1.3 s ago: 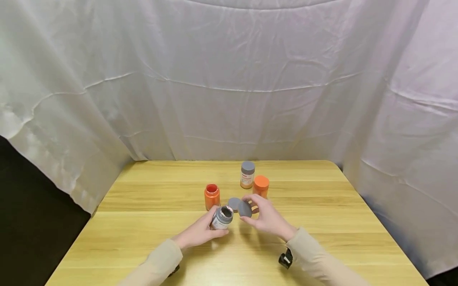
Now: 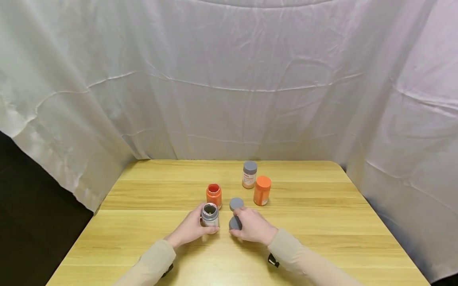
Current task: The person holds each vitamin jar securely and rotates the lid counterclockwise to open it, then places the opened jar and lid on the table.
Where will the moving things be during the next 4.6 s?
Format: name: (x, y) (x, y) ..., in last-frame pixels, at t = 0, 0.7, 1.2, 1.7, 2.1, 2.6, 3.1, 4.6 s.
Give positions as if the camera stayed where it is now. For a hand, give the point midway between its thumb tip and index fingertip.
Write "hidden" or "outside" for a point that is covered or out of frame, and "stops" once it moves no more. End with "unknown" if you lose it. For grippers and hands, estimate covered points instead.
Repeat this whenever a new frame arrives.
orange vitamin jar with orange lid: (262, 191) (262, 191) (262, 191) (262, 191) (262, 191) (262, 191) (265, 188) (272, 193)
left hand: (219, 217) (216, 217) (215, 212) (226, 180) (254, 170) (265, 172) (267, 182) (277, 193)
right hand: (233, 222) (234, 224) (236, 221) (259, 199) (276, 187) (284, 186) stops

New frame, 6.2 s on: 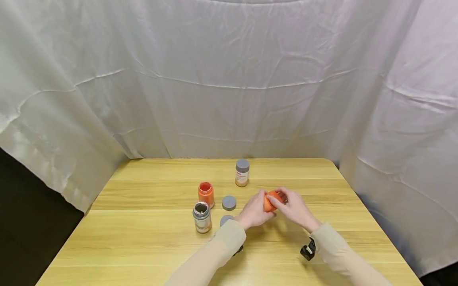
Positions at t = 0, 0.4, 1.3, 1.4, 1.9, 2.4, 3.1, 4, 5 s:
left hand: (274, 205) (273, 207) (270, 211) (270, 212) (270, 212) (269, 213) (270, 214) stops
right hand: (270, 196) (271, 197) (271, 200) (272, 201) (271, 201) (271, 201) (272, 203) (271, 204) (270, 206)

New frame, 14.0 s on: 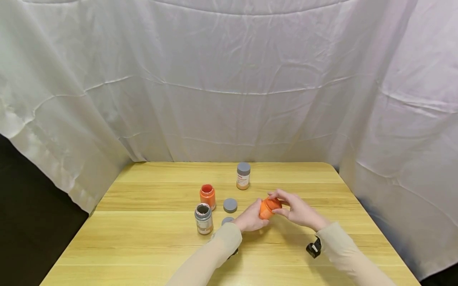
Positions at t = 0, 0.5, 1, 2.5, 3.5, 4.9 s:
right hand: (272, 207) (268, 198) (269, 196) (275, 202) (275, 206) (273, 192)

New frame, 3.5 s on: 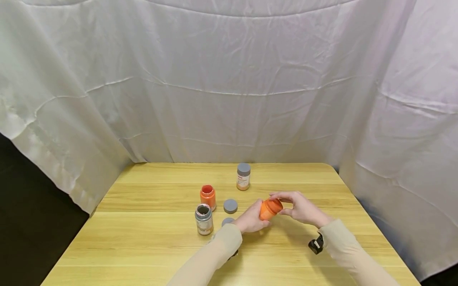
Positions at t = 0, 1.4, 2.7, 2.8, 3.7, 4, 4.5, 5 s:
right hand: (275, 207) (273, 192) (272, 201) stops

